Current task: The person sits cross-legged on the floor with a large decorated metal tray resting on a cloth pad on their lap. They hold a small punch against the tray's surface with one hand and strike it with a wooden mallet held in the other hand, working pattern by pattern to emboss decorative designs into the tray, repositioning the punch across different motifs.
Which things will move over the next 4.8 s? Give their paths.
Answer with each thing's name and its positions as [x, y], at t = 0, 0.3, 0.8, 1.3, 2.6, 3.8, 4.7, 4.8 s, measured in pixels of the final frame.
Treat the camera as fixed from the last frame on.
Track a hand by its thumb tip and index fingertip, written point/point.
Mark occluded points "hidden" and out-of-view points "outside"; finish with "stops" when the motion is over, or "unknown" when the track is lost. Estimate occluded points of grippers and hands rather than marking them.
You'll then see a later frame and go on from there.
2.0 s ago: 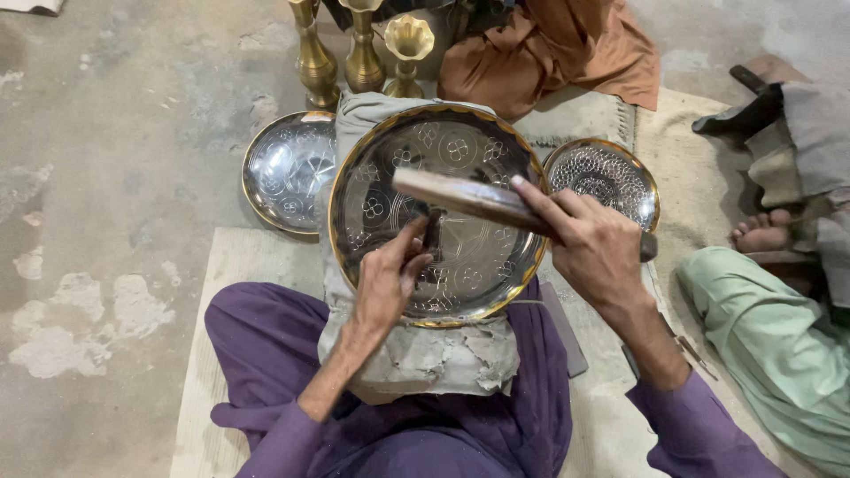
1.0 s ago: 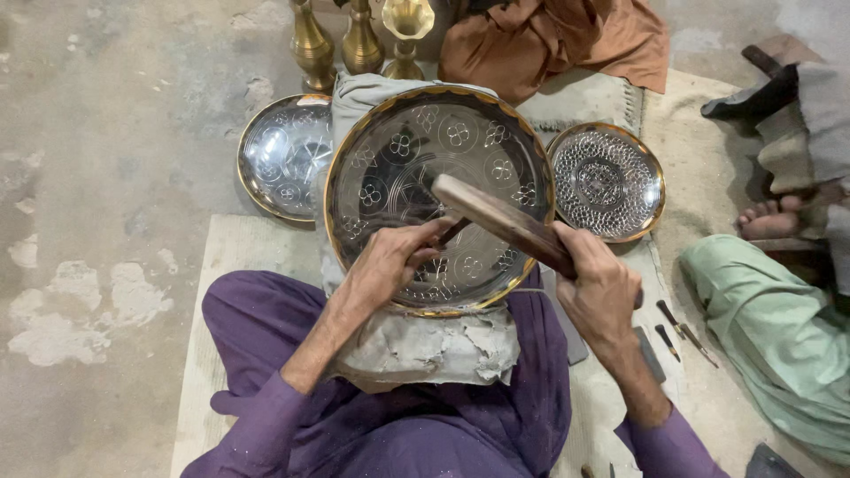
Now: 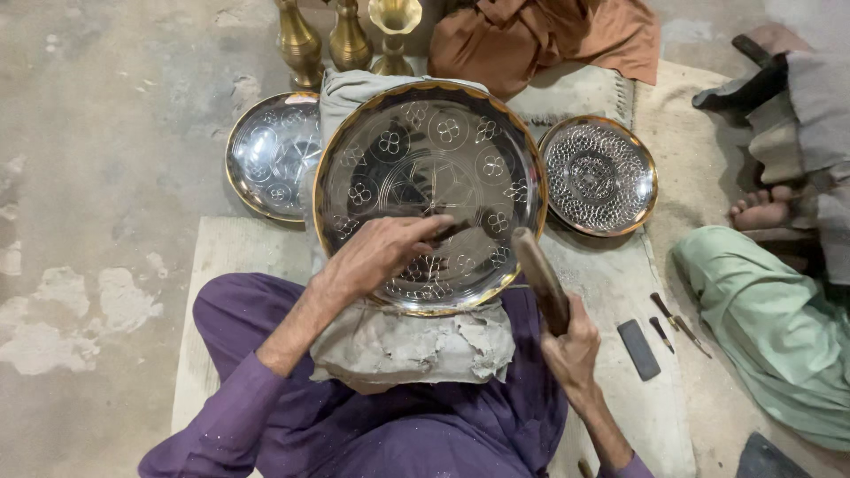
long wooden mallet: [542, 283] [537, 261] [528, 258] [566, 238] [491, 211] [514, 182] [550, 246] [538, 247]
small dark metal punch: [450, 232] [457, 236] [449, 238] [448, 233] [434, 225] [434, 232] [441, 222] [447, 229]
left hand: [418, 251]/[453, 216] [431, 257]/[458, 219] [430, 255]/[459, 225] [426, 255]/[446, 215] [419, 250]/[430, 210] [421, 255]/[429, 216] [421, 254]/[441, 207] [423, 254]/[445, 214]
right hand: [549, 315]/[559, 291] [555, 317]/[565, 268] [545, 305]/[555, 254] [540, 282]/[574, 234] [550, 247]/[526, 199] [524, 243]/[534, 203] [540, 312]/[566, 270] [544, 313]/[569, 268]

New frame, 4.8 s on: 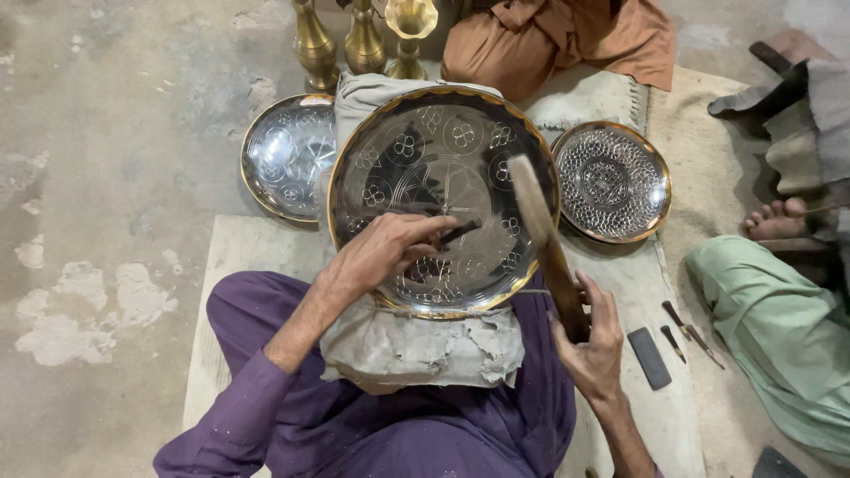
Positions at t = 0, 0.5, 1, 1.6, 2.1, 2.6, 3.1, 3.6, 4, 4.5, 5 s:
long wooden mallet: [549, 252] [573, 266] [539, 266] [590, 267] [590, 247] [574, 214] [475, 176] [444, 200] [460, 167] [558, 232] [568, 337]
small dark metal punch: [458, 232] [467, 247] [469, 250] [467, 251] [461, 243] [443, 232] [408, 229] [388, 237] [410, 232] [446, 242] [457, 263]
left hand: [434, 256]/[457, 217] [439, 262]/[468, 233] [436, 260]/[469, 234] [434, 256]/[470, 234] [431, 259]/[458, 227] [426, 256]/[438, 216] [407, 254]/[402, 212] [409, 251]/[389, 228] [415, 256]/[402, 217] [427, 266]/[443, 227] [434, 276]/[463, 249]
right hand: [553, 318]/[580, 274] [557, 319]/[588, 283] [549, 320]/[570, 275] [546, 308]/[577, 279] [550, 298]/[577, 265] [557, 268]/[584, 215] [536, 212]/[518, 158] [513, 206]/[453, 169] [523, 226]/[503, 155] [535, 296]/[556, 256] [506, 378]/[549, 349]

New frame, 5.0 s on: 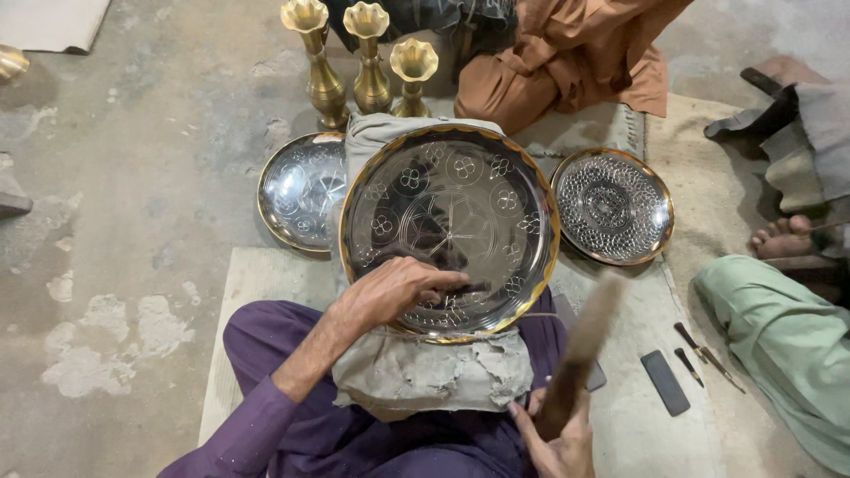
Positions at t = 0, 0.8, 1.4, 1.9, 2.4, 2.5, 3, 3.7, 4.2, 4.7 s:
long wooden mallet: [579, 361] [568, 338] [555, 297] [526, 285] [521, 268] [553, 238] [510, 218] [427, 218] [398, 215] [456, 214]
small dark metal punch: [465, 288] [437, 245] [460, 265] [456, 267] [450, 260] [447, 260] [426, 255] [392, 275] [394, 275] [414, 266]
left hand: [442, 302]/[470, 274] [431, 275]/[434, 235] [434, 287]/[460, 251] [430, 290]/[451, 255] [430, 287]/[443, 247] [429, 286]/[444, 245] [421, 279]/[417, 240] [410, 281]/[394, 267] [414, 283]/[391, 269] [418, 287]/[403, 253]
right hand: [518, 404]/[560, 374] [544, 414]/[584, 362] [554, 362]/[583, 308] [560, 344]/[564, 288] [564, 319]/[556, 267] [563, 300]/[579, 243] [558, 269]/[556, 212] [522, 254]/[469, 191] [483, 245]/[445, 189] [532, 254]/[501, 193]

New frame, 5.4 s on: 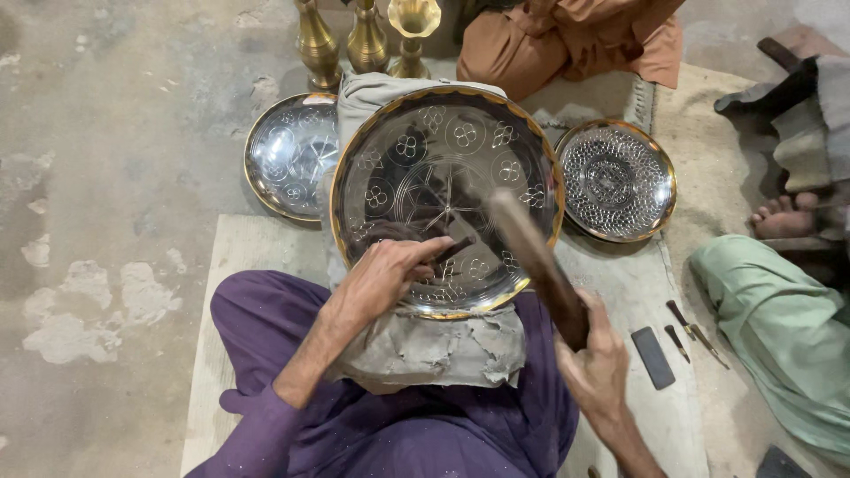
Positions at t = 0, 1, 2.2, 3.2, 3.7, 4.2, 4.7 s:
long wooden mallet: [542, 271] [546, 341] [486, 205] [536, 206] [608, 200] [576, 250] [557, 307]
small dark metal punch: [453, 250] [430, 243] [415, 235] [340, 242] [438, 241] [468, 275] [478, 280]
left hand: [428, 272]/[450, 235] [417, 260]/[433, 227] [410, 262]/[411, 220] [360, 264]/[338, 231] [437, 273]/[439, 232] [452, 289]/[484, 264] [449, 292]/[483, 270]
right hand: [565, 331]/[579, 286] [522, 400]/[554, 365] [535, 249]/[514, 191] [531, 265]/[547, 247] [543, 256]/[560, 240] [543, 306]/[567, 294] [550, 323]/[570, 310]

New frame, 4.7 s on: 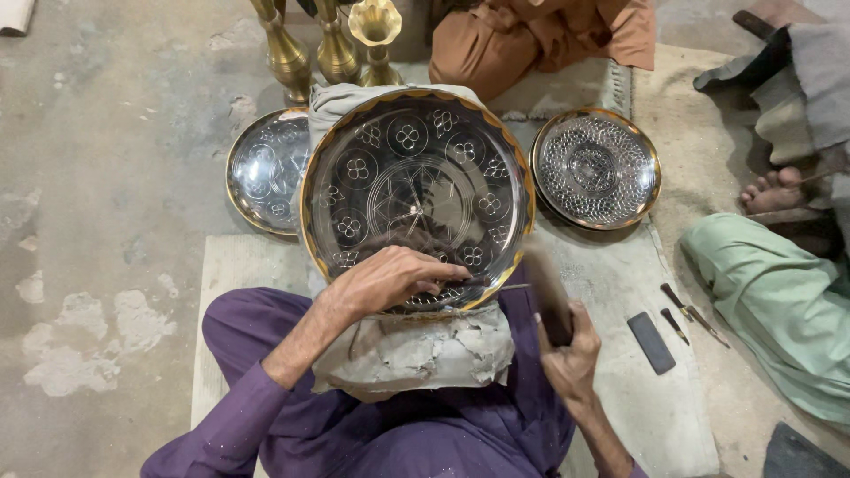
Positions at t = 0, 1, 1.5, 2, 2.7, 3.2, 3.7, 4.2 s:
long wooden mallet: [550, 300] [497, 226] [438, 216] [446, 215] [514, 258] [533, 292] [502, 235] [426, 190]
small dark metal punch: [465, 280] [397, 254] [395, 259] [416, 252] [448, 260] [451, 260] [392, 257] [391, 261]
left hand: [437, 295]/[470, 270] [413, 275]/[394, 243] [416, 276]/[388, 247] [419, 277]/[408, 239] [433, 289]/[453, 247] [414, 285]/[450, 250] [410, 279]/[385, 242] [408, 280]/[383, 248]
right hand: [544, 317]/[563, 303] [537, 273]/[531, 222] [490, 212]/[427, 179] [518, 235]/[470, 182] [569, 303]/[553, 251] [566, 347]/[566, 295] [544, 265]/[513, 212] [501, 204]/[450, 153]

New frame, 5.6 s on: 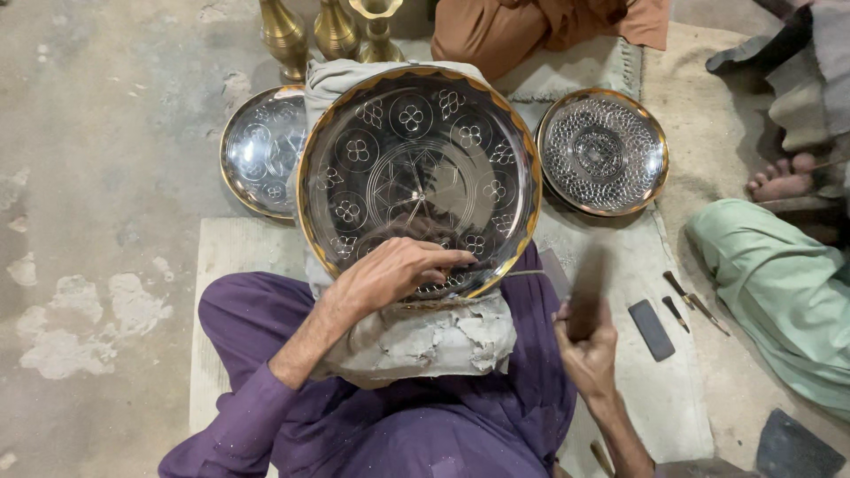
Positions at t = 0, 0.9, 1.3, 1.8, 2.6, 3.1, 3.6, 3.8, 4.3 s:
long wooden mallet: [587, 295] [527, 230] [474, 199] [482, 204] [535, 222] [553, 284] [537, 327] [568, 310] [606, 305]
small dark metal punch: [467, 266] [401, 240] [398, 246] [415, 240] [441, 251] [458, 269] [463, 283] [458, 251] [480, 277]
left hand: [445, 284]/[473, 254] [420, 263]/[399, 227] [416, 264]/[389, 232] [419, 263]/[409, 226] [435, 274]/[439, 232] [433, 291]/[469, 256] [438, 294]/[473, 272] [444, 278]/[468, 239] [451, 287]/[482, 263]
right hand: [559, 317]/[570, 296] [572, 272]/[555, 218] [518, 211]/[475, 172] [531, 222]/[493, 175] [570, 284]/[568, 224] [566, 327]/[577, 285] [553, 360]/[565, 331] [566, 350]/[588, 316] [570, 330]/[594, 309]

